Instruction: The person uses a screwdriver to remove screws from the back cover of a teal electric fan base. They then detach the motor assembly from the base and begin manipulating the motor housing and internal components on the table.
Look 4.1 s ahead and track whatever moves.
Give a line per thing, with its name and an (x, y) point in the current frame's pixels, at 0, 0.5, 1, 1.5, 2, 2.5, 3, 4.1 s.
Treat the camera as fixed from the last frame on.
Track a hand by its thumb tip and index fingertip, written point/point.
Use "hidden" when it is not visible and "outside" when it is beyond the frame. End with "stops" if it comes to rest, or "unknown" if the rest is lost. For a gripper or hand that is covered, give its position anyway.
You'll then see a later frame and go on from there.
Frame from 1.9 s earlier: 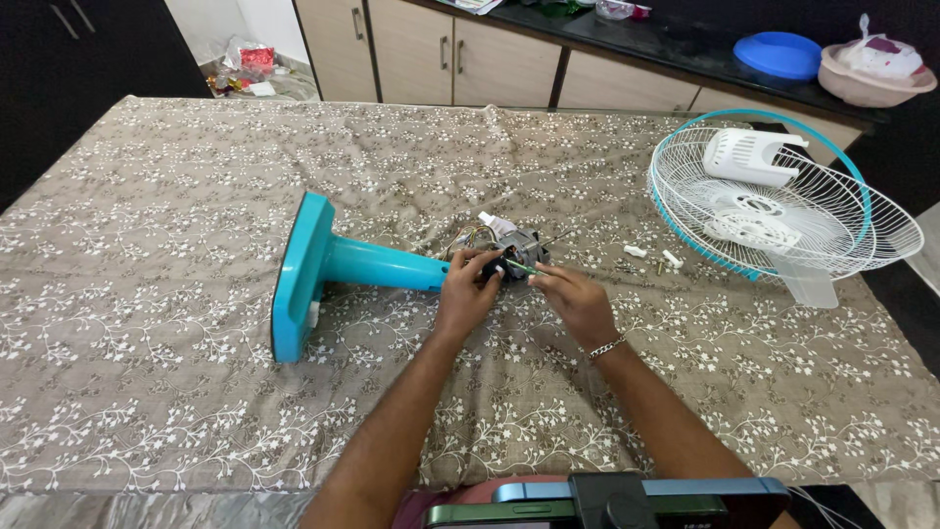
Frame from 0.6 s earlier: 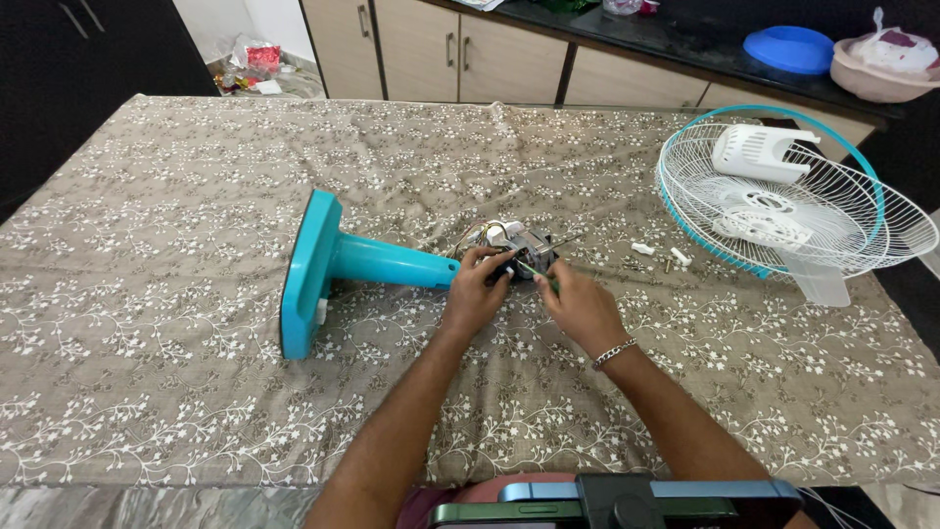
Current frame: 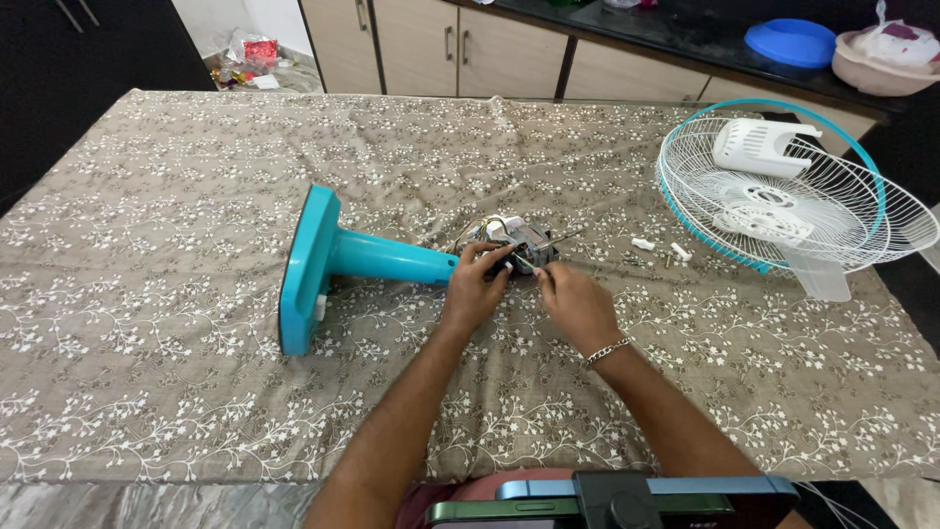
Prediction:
green-handled screwdriver: (535, 270) (535, 265) (535, 268) (608, 249) (660, 264) (650, 260) (640, 257) (568, 277)
left hand: (509, 272)/(511, 244) (509, 272)/(511, 244) (509, 271)/(511, 243) (504, 268)/(506, 242) (507, 252)/(508, 229) (504, 252)/(503, 233) (504, 262)/(504, 239) (513, 248)/(502, 242)
right hand: (539, 274)/(551, 277) (540, 266)/(552, 278) (538, 267)/(553, 285) (599, 246)/(595, 256) (648, 270)/(652, 268) (638, 270)/(643, 269) (637, 266)/(646, 261) (550, 286)/(555, 285)

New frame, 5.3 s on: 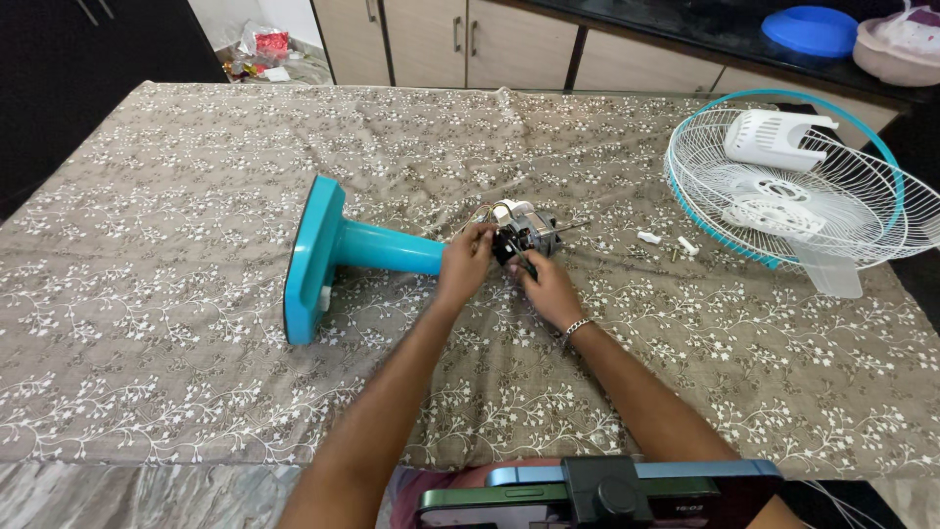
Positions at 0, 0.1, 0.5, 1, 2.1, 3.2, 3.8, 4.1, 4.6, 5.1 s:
green-handled screwdriver: (526, 263) (524, 265) (520, 265) (522, 264) (539, 265) (533, 288) (530, 289) (530, 290) (531, 285) (531, 278)
left hand: (491, 241)/(492, 230) (485, 255)/(491, 229) (491, 267)/(492, 233) (497, 270)/(496, 234) (515, 243)/(506, 233) (508, 239)/(499, 228) (514, 239)/(505, 228) stops
right hand: (516, 272)/(515, 268) (512, 268)/(509, 261) (508, 266)/(508, 260) (508, 267)/(519, 261) (536, 269)/(533, 267) (523, 289)/(530, 281) (520, 291)/(527, 279) (518, 294)/(527, 281) (525, 288)/(539, 283) (528, 272)/(541, 284)

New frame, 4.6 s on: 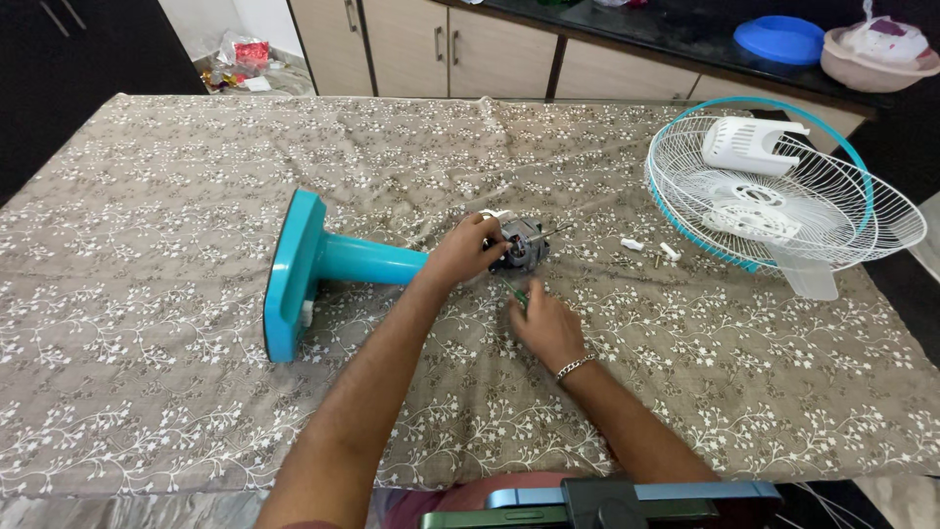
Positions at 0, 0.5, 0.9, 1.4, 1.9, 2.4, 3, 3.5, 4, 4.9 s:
right hand: (514, 299)/(527, 294) (516, 283)/(529, 294) (516, 289)/(526, 298) (513, 285)/(527, 289) (517, 285)/(518, 299) (515, 292)/(520, 296) (519, 292)/(520, 289) (518, 288)/(508, 298) (512, 289)/(511, 292) (510, 286)/(512, 289)

